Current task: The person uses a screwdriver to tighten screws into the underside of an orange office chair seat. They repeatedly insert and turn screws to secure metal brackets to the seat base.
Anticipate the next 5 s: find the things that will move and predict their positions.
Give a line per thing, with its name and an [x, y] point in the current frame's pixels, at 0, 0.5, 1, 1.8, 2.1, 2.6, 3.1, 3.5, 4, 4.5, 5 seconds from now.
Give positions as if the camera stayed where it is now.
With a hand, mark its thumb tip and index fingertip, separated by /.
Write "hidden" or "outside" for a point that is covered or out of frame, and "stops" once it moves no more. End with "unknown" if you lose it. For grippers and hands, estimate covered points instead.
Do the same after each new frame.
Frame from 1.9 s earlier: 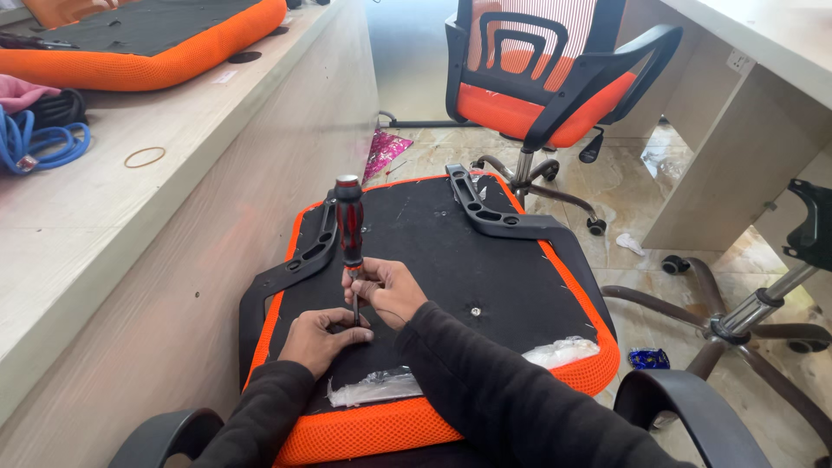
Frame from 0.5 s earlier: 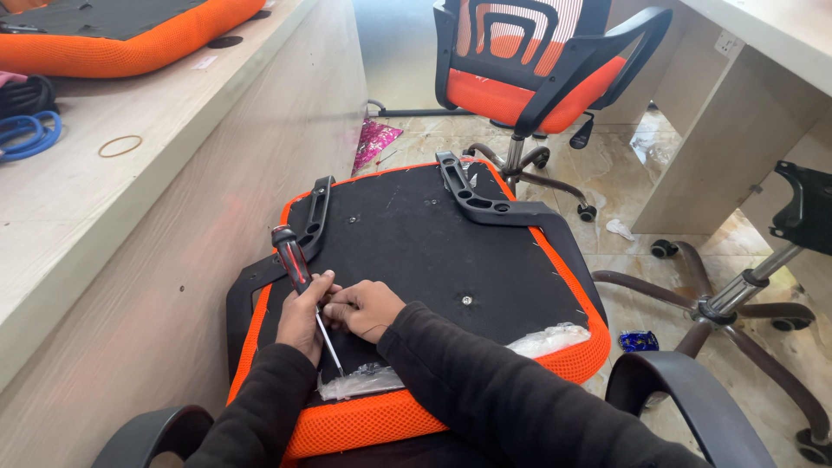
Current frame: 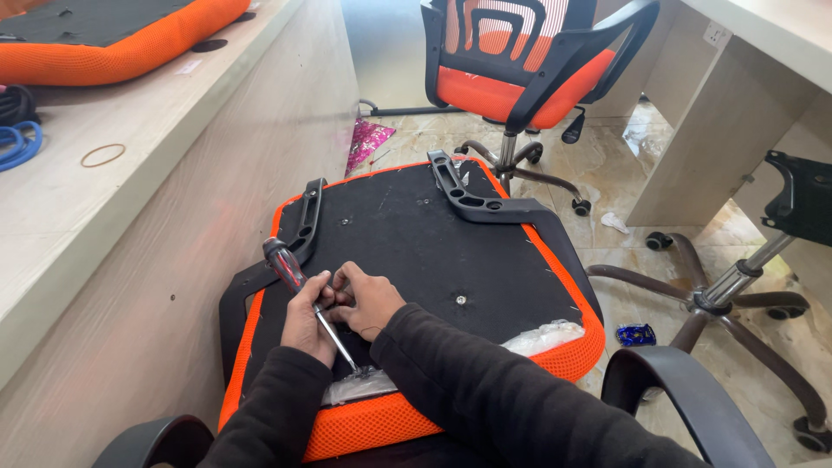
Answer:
small metal screw: hidden [341, 295] [343, 306] [337, 318] [342, 320] hidden hidden hidden hidden hidden hidden
left hand: [323, 275]/[321, 295] [324, 278]/[322, 288] [317, 274]/[321, 292] [322, 291]/[314, 300] [325, 290]/[322, 304] [327, 290]/[321, 300] stops
right hand: [332, 312]/[342, 288] [344, 298]/[341, 280] [341, 315]/[335, 300] [336, 327]/[332, 312] [338, 330]/[337, 314] [335, 332]/[340, 310] [335, 332]/[339, 311] [336, 326]/[339, 313] [329, 335]/[357, 318] [331, 332]/[352, 318] [331, 325]/[340, 306]

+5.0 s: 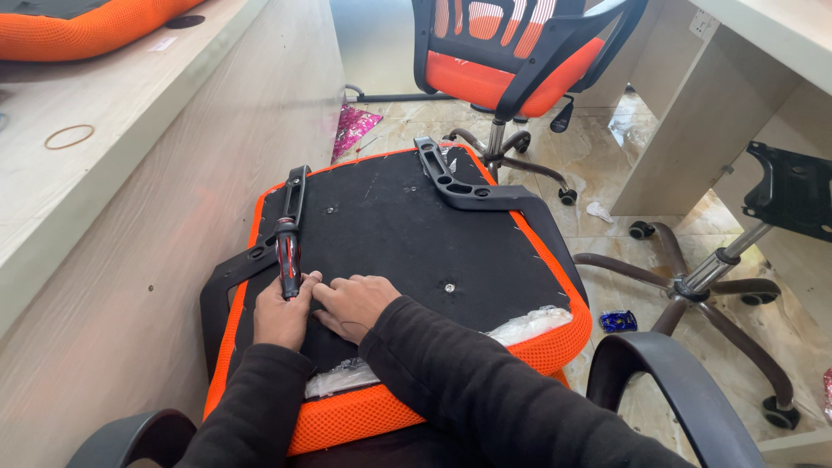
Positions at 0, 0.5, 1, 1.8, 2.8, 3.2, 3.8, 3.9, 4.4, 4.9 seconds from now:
red and black screwdriver: [289, 281] [289, 281] [291, 282] [287, 282] [305, 249] [314, 237] [297, 244] stops
left hand: [316, 275]/[312, 287] [316, 277]/[312, 289] [318, 275]/[312, 286] [313, 270]/[312, 284] [289, 265]/[306, 278] [288, 284]/[306, 282] [313, 304]/[317, 282] [326, 313]/[324, 287] [333, 304]/[338, 297] [329, 309]/[334, 298]
right hand: [318, 316]/[327, 296] [321, 323]/[332, 303] [319, 321]/[332, 302] [323, 323]/[338, 306] [316, 284]/[307, 284] [319, 267]/[311, 268] [309, 274]/[300, 271] [307, 276]/[298, 272] [307, 277]/[299, 277] [306, 282]/[308, 275]

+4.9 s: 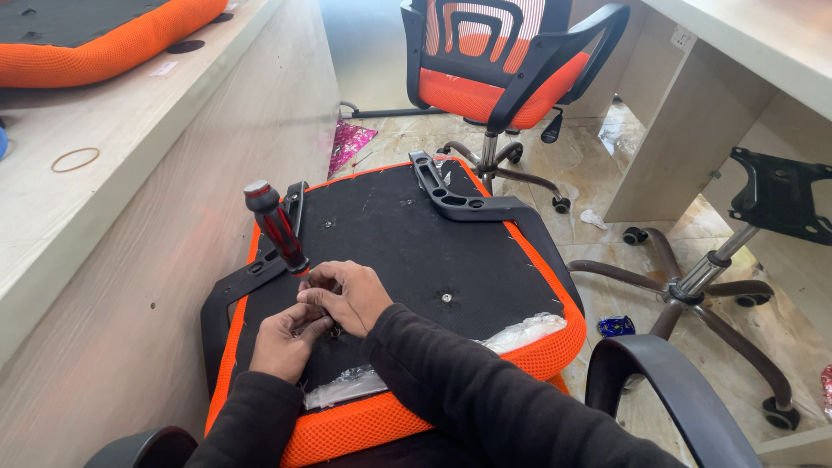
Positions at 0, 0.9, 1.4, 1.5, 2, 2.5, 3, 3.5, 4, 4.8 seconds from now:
right hand: [306, 294]/[308, 288] [305, 296]/[293, 290] [303, 297]/[303, 290] [303, 297]/[308, 289] [303, 289]/[291, 287] [308, 299]/[313, 288] [306, 293]/[294, 287] [309, 302]/[311, 294] [306, 297]/[294, 294] [310, 302]/[311, 290]

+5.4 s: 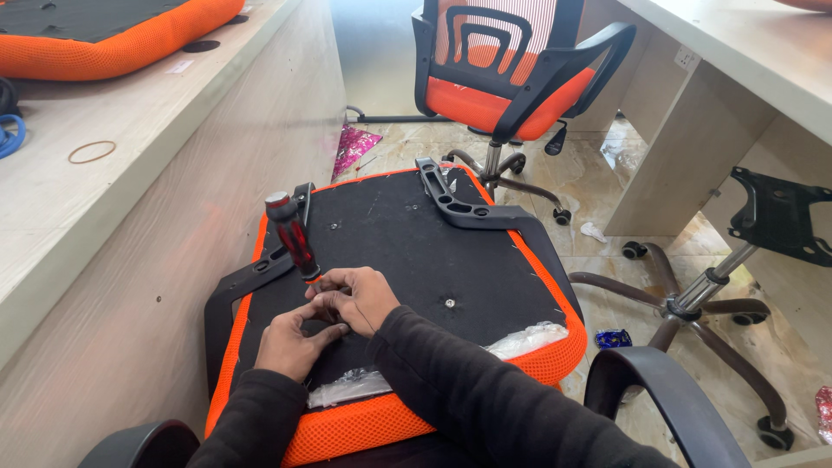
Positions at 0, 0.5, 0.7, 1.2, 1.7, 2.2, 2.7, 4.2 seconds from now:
right hand: [319, 297]/[310, 292] [316, 298]/[316, 295] [316, 299]/[315, 292] [314, 295]/[304, 290] [322, 297]/[317, 288] [318, 303]/[324, 295] [317, 297]/[310, 290] [317, 282]/[310, 261]

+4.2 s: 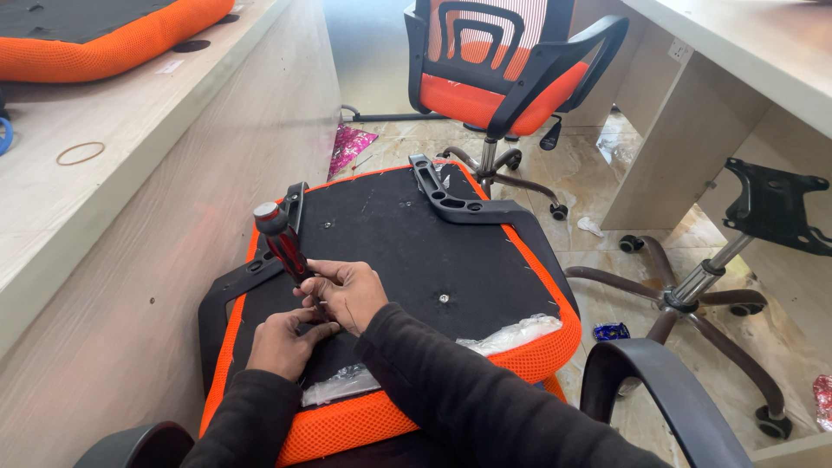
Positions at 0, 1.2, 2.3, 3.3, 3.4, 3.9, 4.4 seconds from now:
red and black screwdriver: [298, 270] [443, 232] [462, 225] [439, 229] [441, 228] [440, 228] [430, 232]
left hand: [330, 329]/[327, 320] [400, 293]/[402, 291] [404, 259]/[416, 261] [439, 287]/[443, 281] [441, 288]/[443, 283] [449, 290]/[440, 285] [449, 293]/[442, 284]
right hand: [310, 280]/[303, 259] [446, 232]/[430, 235] [465, 225]/[453, 220] [431, 239]/[427, 235] [431, 237]/[425, 237] [431, 240]/[435, 229] [423, 253]/[423, 235]

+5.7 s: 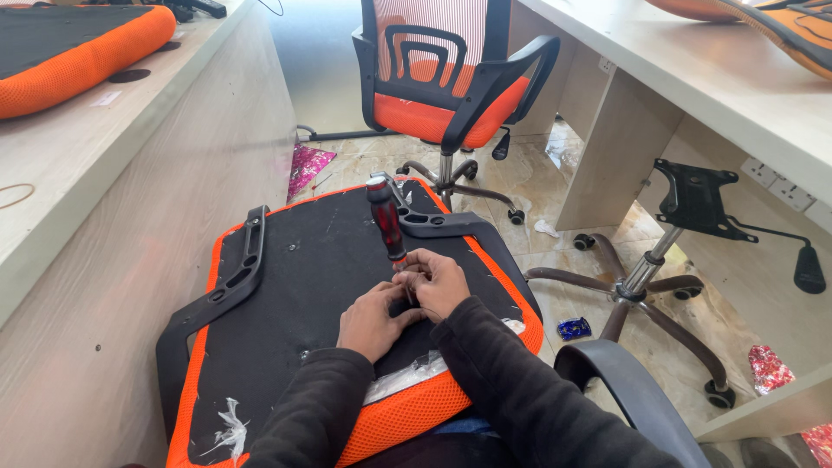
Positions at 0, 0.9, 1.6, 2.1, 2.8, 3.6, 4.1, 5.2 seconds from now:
red and black screwdriver: [394, 244] [399, 242] [395, 241] [401, 238] [406, 241] [405, 241] [414, 239] [411, 259]
left hand: [421, 312]/[412, 295] [419, 311]/[407, 303] [420, 311]/[414, 304] [422, 309]/[409, 300] [421, 312]/[411, 295] [421, 311]/[403, 302] [420, 309]/[408, 287] [390, 292]/[382, 311]
right hand: [403, 275]/[398, 268] [401, 280]/[398, 271] [402, 275]/[395, 270] [403, 274]/[398, 271] [404, 276]/[413, 251] [400, 276]/[401, 270] [408, 271]/[408, 257] [416, 306]/[397, 300]

